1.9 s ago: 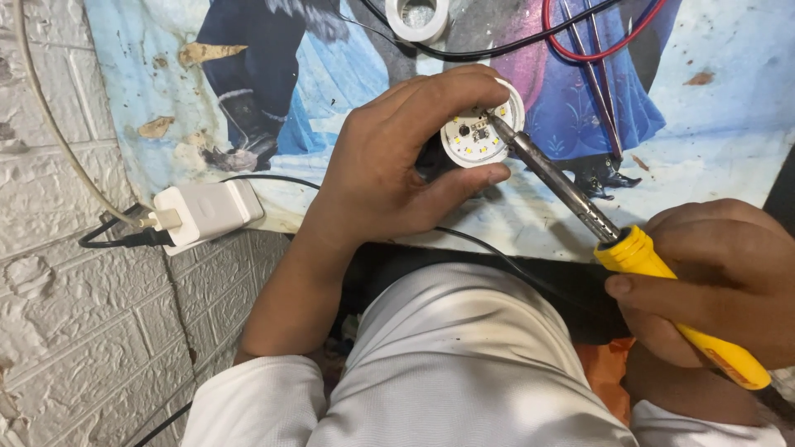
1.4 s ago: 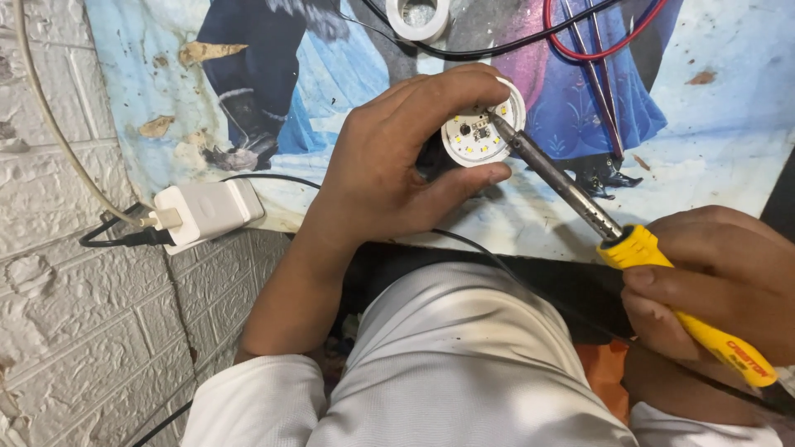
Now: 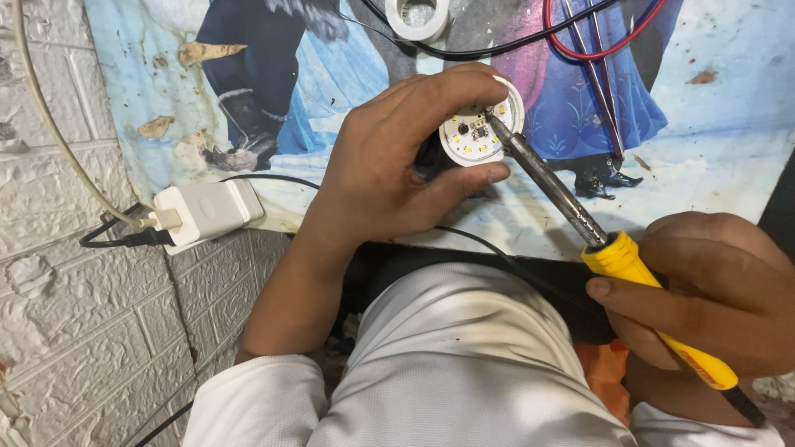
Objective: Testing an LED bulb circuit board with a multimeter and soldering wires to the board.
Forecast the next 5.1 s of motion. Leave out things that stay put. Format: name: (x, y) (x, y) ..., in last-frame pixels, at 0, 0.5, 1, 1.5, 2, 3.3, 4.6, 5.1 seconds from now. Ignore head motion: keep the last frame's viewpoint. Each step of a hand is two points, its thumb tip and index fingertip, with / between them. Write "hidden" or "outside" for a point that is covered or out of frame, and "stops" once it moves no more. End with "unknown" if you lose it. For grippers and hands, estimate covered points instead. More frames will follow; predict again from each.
yellow-handled soldering iron: (612, 257) (626, 260) (617, 255) (621, 254) (619, 255) (648, 261) (625, 262) (627, 262)
right hand: (607, 296)/(599, 291) (618, 320)/(614, 302) (606, 287)/(605, 290) (612, 290)/(606, 290) (615, 296)/(607, 291) (643, 313)/(664, 303) (639, 317)/(620, 289) (638, 317)/(623, 292)

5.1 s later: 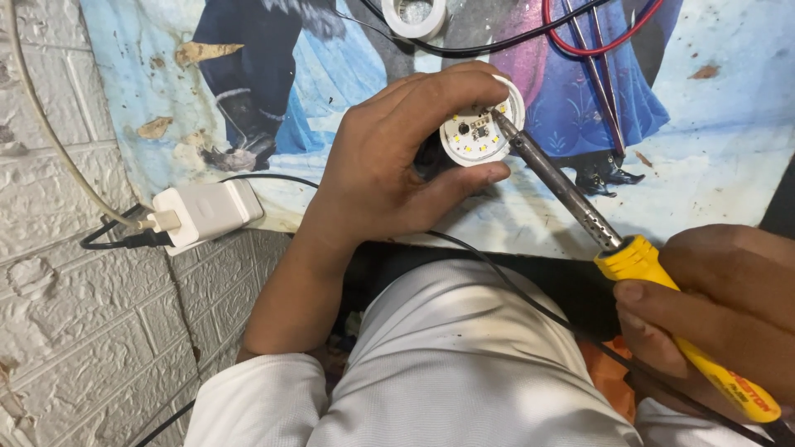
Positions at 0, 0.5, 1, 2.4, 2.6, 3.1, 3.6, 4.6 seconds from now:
white LED bulb body with exposed circuit board: (482, 122) (480, 122) (481, 122) (482, 122) (483, 122) (479, 123) (464, 127) (444, 150)
yellow-handled soldering iron: (627, 260) (630, 265) (627, 261) (628, 260) (629, 260) (681, 255) (674, 196) (664, 193)
left hand: (510, 166)/(501, 96) (509, 166)/(502, 96) (508, 168)/(501, 97) (508, 165)/(502, 99) (509, 164)/(503, 98) (506, 165)/(499, 95) (487, 187)/(472, 96) (448, 218)/(463, 115)
right hand: (638, 315)/(623, 290) (644, 313)/(627, 292) (637, 316)/(625, 291) (637, 320)/(626, 290) (642, 318)/(627, 289) (671, 281)/(703, 345) (664, 235)/(663, 209) (656, 227)/(656, 212)

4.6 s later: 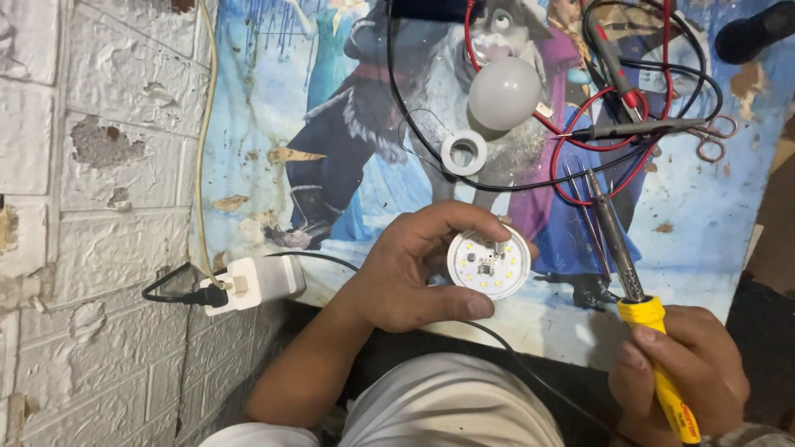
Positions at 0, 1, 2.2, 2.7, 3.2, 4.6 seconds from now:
white LED bulb body with exposed circuit board: (488, 261) (488, 318) (456, 314) (327, 346) (332, 323) (374, 291)
yellow-handled soldering iron: (641, 313) (643, 311) (577, 331) hidden hidden outside
left hand: (488, 311)/(503, 238) (466, 334)/(544, 283) (502, 322)/(488, 276) (386, 345)/(299, 309) (382, 330)/(313, 287) (414, 302)/(358, 257)
right hand: (637, 340)/(637, 328) (636, 344)/(648, 321) (596, 333)/(611, 288) unknown

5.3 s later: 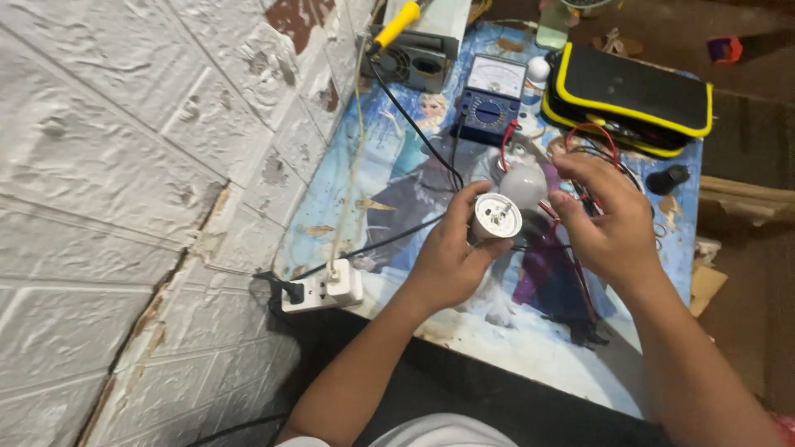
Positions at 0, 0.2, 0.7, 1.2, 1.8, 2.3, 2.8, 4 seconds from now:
white LED bulb body with exposed circuit board: (496, 217) (520, 222) (546, 233) (553, 229) (558, 231) (548, 241) (547, 237) (458, 211)
left hand: (507, 243)/(488, 186) (527, 247)/(524, 194) (548, 255)/(554, 201) (561, 254)/(565, 195) (560, 257)/(561, 200) (553, 254)/(552, 210) (542, 246)/(550, 196) (505, 213)/(490, 197)
right hand: (552, 193)/(552, 165) (565, 228)/(559, 211) (571, 234)/(568, 223) (578, 229)/(574, 223) (613, 228)/(596, 214) (572, 264)/(581, 230) (548, 264)/(557, 240) (614, 209)/(618, 207)

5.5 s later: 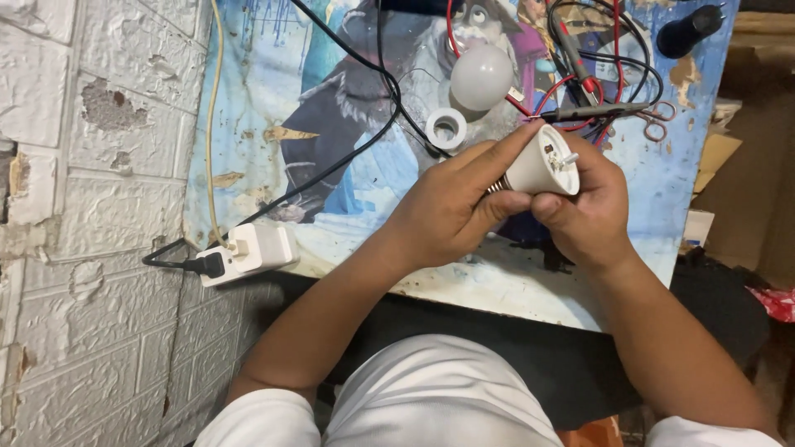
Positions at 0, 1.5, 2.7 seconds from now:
white LED bulb body with exposed circuit board: (542, 164) (451, 119) (459, 126)
black bulb socket adapter: (688, 31) (543, 142) (548, 149)
left hand: (519, 198)/(532, 124) (471, 140)/(444, 67) (454, 146)/(449, 78)
right hand: (543, 203)/(532, 141) (532, 169)/(564, 125) (557, 165)/(563, 123)

